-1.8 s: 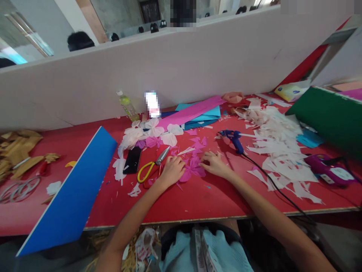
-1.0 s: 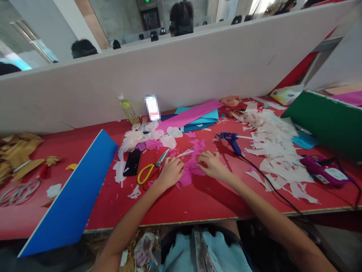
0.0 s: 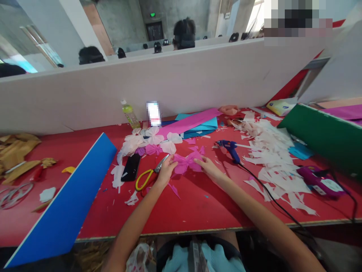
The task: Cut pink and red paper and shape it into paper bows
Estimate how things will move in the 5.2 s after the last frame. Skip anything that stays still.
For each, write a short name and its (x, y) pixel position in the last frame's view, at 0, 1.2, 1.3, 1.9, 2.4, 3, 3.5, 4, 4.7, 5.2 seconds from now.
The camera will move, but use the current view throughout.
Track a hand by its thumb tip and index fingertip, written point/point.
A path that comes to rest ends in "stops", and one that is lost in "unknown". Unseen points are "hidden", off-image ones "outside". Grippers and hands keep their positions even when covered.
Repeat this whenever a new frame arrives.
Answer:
left hand: (179, 162)/(178, 157) (167, 154)/(177, 154) (169, 155)/(177, 155) (181, 165)/(179, 158) (189, 167)/(188, 162) (185, 167)/(184, 167) (186, 169)/(186, 167) (189, 170)/(188, 171) (188, 170)/(186, 174) (183, 166)/(182, 169)
right hand: (194, 160)/(193, 160) (206, 148)/(193, 155) (206, 148)/(193, 154) (192, 165)/(189, 161) (193, 162)/(194, 161) (189, 167)/(189, 165) (189, 169)/(189, 167) (190, 169)/(190, 168) (191, 169)/(193, 169) (193, 167)/(196, 167)

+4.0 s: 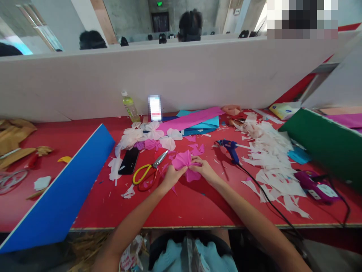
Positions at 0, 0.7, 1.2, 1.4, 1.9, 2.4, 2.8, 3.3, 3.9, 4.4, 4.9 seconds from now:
left hand: (187, 168)/(186, 169) (187, 167)/(184, 172) (182, 163)/(180, 166) (179, 162)/(176, 159) (182, 165)/(184, 165) (181, 165)/(182, 165) (177, 162)/(177, 158) (177, 163)/(179, 162) (175, 161)/(177, 161) (178, 164)/(179, 164) (178, 162)/(179, 162)

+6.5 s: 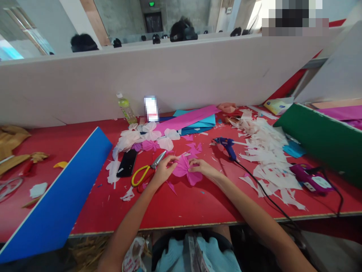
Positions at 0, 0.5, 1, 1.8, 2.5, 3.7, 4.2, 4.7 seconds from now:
left hand: (176, 163)/(178, 161) (177, 163)/(178, 162) (176, 162)/(177, 163) (177, 164)/(179, 161) (177, 167)/(180, 166) stops

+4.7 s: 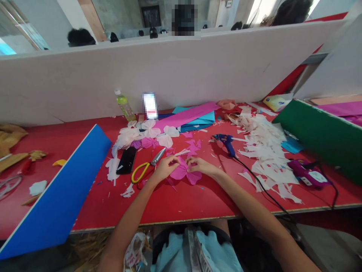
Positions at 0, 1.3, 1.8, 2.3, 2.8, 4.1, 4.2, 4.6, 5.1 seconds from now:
pink paper bow: (186, 171) (184, 165) (180, 161) (180, 159) (179, 160) stops
left hand: (178, 164)/(179, 164) (177, 162)/(177, 153) (178, 161)/(178, 157) (179, 160)/(175, 157) (178, 159)/(172, 153) stops
right hand: (186, 171)/(188, 170) (186, 166)/(184, 164) (188, 160)/(190, 162) (191, 155)/(191, 153) (192, 157)/(193, 156) (191, 158)/(190, 157) stops

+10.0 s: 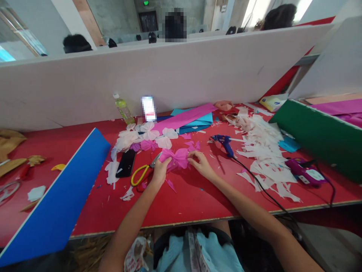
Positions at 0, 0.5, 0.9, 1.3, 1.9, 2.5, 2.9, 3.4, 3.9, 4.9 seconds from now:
pink paper bow: (175, 157) (175, 157) (175, 157) (175, 157) (177, 156) (177, 156) (174, 152) (147, 140) stops
left hand: (172, 158)/(169, 157) (172, 157)/(169, 157) (172, 160)/(168, 158) (171, 159)/(168, 159) (174, 158)/(169, 156) (175, 159)/(171, 156) (169, 157)/(166, 156) (143, 142)/(140, 140) unknown
right hand: (188, 160)/(188, 159) (187, 162)/(187, 157) (187, 162)/(187, 157) (187, 161)/(187, 156) (189, 159)/(189, 157) (188, 160)/(187, 159) (189, 158)/(188, 157) (190, 156)/(190, 157) (191, 154)/(190, 155) (193, 149)/(191, 149)

